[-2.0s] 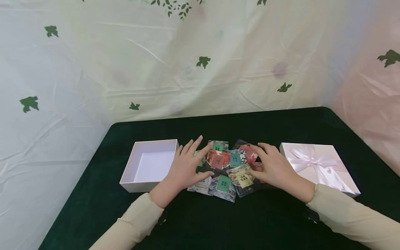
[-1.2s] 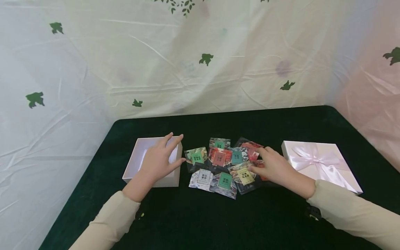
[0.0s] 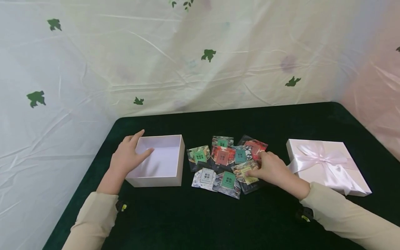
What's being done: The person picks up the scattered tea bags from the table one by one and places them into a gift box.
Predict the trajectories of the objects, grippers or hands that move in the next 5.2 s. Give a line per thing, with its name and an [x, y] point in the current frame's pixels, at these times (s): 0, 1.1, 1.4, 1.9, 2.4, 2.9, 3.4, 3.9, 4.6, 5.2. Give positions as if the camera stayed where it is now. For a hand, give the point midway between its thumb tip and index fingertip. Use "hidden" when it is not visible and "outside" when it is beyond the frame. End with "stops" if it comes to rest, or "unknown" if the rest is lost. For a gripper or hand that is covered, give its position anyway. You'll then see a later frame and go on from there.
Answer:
tea bag with yellow label: [249, 176] [247, 177] [247, 176] [247, 176] [248, 176] [250, 176] [249, 173] [244, 169] [232, 162] [214, 157]
left hand: [148, 140] [137, 145] [138, 148] [136, 150] [136, 151] [137, 152] stops
right hand: [251, 167] [249, 171] [248, 172] [252, 173] [254, 169] [256, 167] [257, 164] [254, 159] [243, 153] [227, 148]

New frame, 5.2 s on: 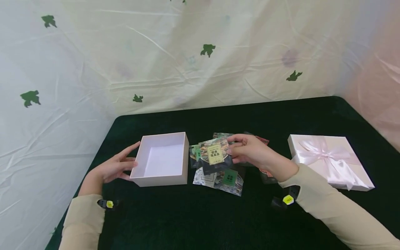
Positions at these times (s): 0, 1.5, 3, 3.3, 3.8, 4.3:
tea bag with yellow label: [216, 155] [165, 142] [166, 162] stops
right hand: [228, 145] [176, 134] [163, 146] [164, 143] [178, 139] [193, 144]

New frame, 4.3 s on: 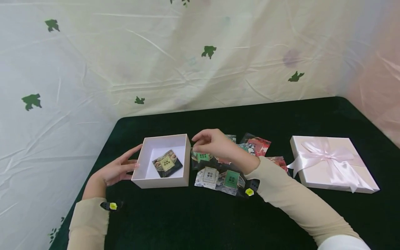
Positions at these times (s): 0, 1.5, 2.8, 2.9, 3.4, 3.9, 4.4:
right hand: [194, 145] [235, 169] [234, 177] [234, 177] [233, 174] [233, 174] [236, 176]

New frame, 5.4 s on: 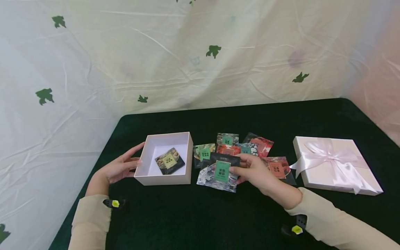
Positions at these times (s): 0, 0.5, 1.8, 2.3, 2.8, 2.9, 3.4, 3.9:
gray tea bag with green label: [222, 172] [209, 165] [171, 154] [168, 156] [169, 157] [172, 161] [168, 166] [168, 166]
right hand: [230, 164] [218, 158] [177, 147] [174, 147] [172, 149] [172, 149] [180, 144] [199, 140]

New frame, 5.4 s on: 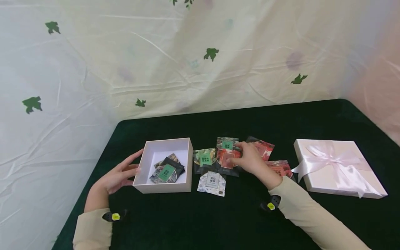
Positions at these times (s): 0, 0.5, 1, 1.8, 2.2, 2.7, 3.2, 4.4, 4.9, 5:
red and black tea bag: [228, 162] [227, 163] [227, 165] [226, 160] [220, 154] [208, 150] [187, 145] [165, 149] [163, 165] [163, 165]
right hand: [234, 152] [234, 159] [236, 162] [232, 157] [229, 151] [217, 146] [194, 141] [168, 144] [173, 143] [176, 141]

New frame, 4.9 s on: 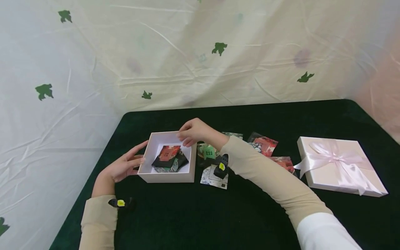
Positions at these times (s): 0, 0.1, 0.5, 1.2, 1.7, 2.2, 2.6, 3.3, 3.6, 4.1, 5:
white and black tea bag: [214, 176] [214, 176] [214, 176] [214, 176] [214, 176] [217, 174] [217, 173] [213, 158] [211, 151] [195, 138] [175, 149]
right hand: [178, 135] [181, 134] [190, 131] [209, 150] [217, 164] [219, 169] [218, 168] [217, 153] [214, 145] [202, 135] [182, 144]

